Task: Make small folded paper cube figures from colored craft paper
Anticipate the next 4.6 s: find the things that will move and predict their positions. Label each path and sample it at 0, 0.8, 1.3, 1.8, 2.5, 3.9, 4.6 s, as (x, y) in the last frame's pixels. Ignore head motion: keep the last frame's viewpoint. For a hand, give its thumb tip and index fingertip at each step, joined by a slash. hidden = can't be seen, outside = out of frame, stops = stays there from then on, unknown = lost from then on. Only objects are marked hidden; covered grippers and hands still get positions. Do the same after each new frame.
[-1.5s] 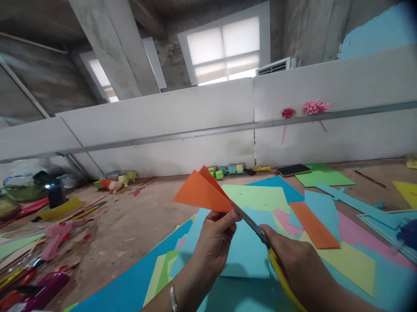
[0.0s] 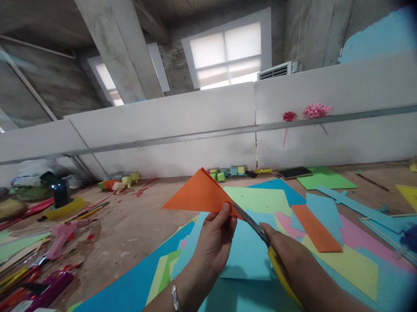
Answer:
orange paper folded into a triangle: (201, 195) (206, 198) (208, 197) (209, 199) (213, 201) (217, 205) (216, 204)
left hand: (229, 206)/(222, 208) (229, 211)/(229, 210) (231, 211)/(231, 210) (230, 210)/(231, 210) (235, 214)/(235, 214) stops
right hand: (276, 248)/(258, 225) (277, 247)/(264, 231) (279, 246)/(264, 233) (276, 245)/(262, 223) (273, 247)/(261, 238) (272, 246)/(264, 236) (273, 245)/(258, 228)

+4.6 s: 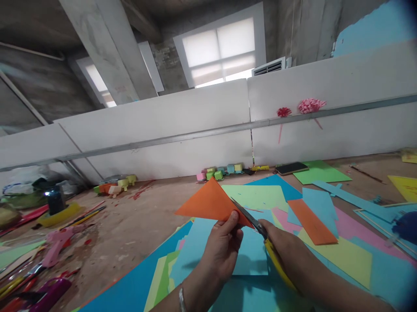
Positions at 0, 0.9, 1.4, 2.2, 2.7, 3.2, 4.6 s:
orange paper folded into a triangle: (212, 203) (213, 205) (216, 206) (220, 207) (218, 208) (220, 209) (223, 210)
left hand: (234, 213)/(233, 214) (236, 215)/(235, 215) (240, 218)/(238, 216) (242, 219)/(241, 220) (245, 217)/(241, 221) (248, 216)/(242, 221) (249, 221)/(246, 226)
right hand: (269, 240)/(255, 224) (273, 246)/(256, 222) (269, 245)/(255, 224) (272, 243)/(263, 240) (272, 242)/(258, 220) (272, 241)/(260, 231) (269, 241)/(260, 236)

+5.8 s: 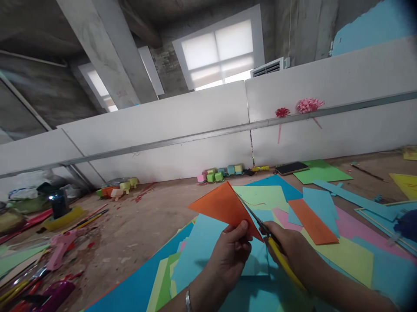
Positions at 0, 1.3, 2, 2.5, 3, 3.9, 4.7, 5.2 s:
orange paper folded into a triangle: (223, 206) (226, 216) (220, 231) (199, 235) (203, 229) (240, 261) stops
scissors with yellow and red handles: (268, 237) (276, 233) (272, 240) (277, 233) (275, 235) (271, 239) (270, 243) (268, 242)
thin orange paper trimming: (254, 205) (239, 197) (238, 210) (217, 211) (213, 198) (264, 211) stops
left hand: (246, 221)/(242, 223) (211, 217)/(211, 204) (219, 208)/(223, 213) (194, 206)/(197, 212) (193, 201)/(198, 205) (238, 224)/(242, 233) (241, 232)/(245, 234) (243, 229)/(248, 232)
right hand: (267, 240)/(260, 236) (268, 234)/(270, 243) (266, 242)/(266, 248) (276, 248)/(262, 231) unknown

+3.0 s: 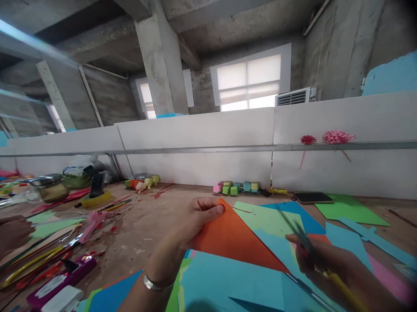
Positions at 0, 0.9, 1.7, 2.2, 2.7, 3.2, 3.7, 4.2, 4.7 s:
orange paper folded into a triangle: (232, 237) (267, 277) (262, 281) (265, 281) (265, 281) (264, 281) (263, 280) (262, 280) (265, 270)
scissors with yellow and red handles: (296, 266) (292, 269) (290, 273) (288, 272) (288, 273) (288, 273) (288, 272) (287, 272) (304, 247)
thin orange paper trimming: (242, 211) (290, 235) (289, 239) (290, 237) (286, 240) (282, 243) (278, 246) (275, 259) (273, 273)
left hand: (227, 209)/(227, 214) (268, 240)/(268, 251) (268, 250)/(270, 254) (270, 247)/(272, 252) (268, 247)/(272, 251) (268, 247)/(272, 250) (268, 246)/(272, 248) (265, 246)/(268, 250) (264, 239)/(264, 249)

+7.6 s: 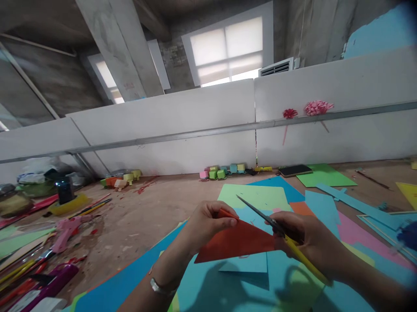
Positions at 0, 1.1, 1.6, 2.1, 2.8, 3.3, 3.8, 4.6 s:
orange paper folded into a triangle: (235, 240) (208, 201) (197, 204) (186, 207) (177, 225) (218, 228) (240, 226) (255, 235)
scissors with yellow and red handles: (284, 236) (324, 189) (345, 210) stops
black and silver pen: (291, 252) (291, 252) (291, 252) (291, 252) (288, 248) (313, 241) (338, 234) (338, 234)
left hand: (241, 223)/(237, 220) (204, 187)/(198, 185) (192, 188)/(187, 183) (171, 191)/(169, 181) (164, 209)/(160, 195) (223, 211)/(221, 201) (239, 213)/(237, 201) (237, 231)/(237, 209)
right hand: (273, 240)/(268, 235) (316, 204)/(317, 200) (268, 229)/(269, 234) (327, 256)/(316, 258) (305, 252)/(302, 253) (281, 226)/(274, 212) (267, 226)/(261, 232) (284, 215)/(277, 219)

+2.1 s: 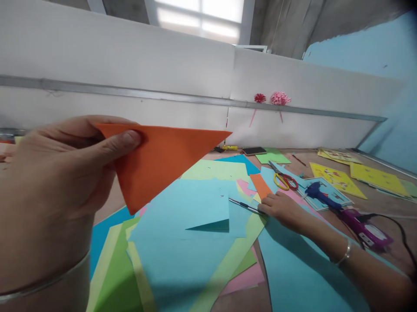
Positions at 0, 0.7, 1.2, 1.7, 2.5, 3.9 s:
orange paper folded into a triangle: (160, 160) (154, 171) (193, 186) (209, 190) (222, 198) (218, 200)
black and silver pen: (248, 207) (244, 205) (261, 198) (277, 193) stops
left hand: (138, 139)/(135, 126) (137, 148)/(127, 133) (201, 169)/(197, 162) (210, 179)/(208, 169) (206, 195)/(206, 178) (204, 184)/(200, 184)
right hand: (269, 207)/(262, 210) (256, 206)/(253, 208) (247, 184)/(240, 177) (233, 188)/(227, 195) (247, 179)/(240, 184) (237, 196)/(233, 185)

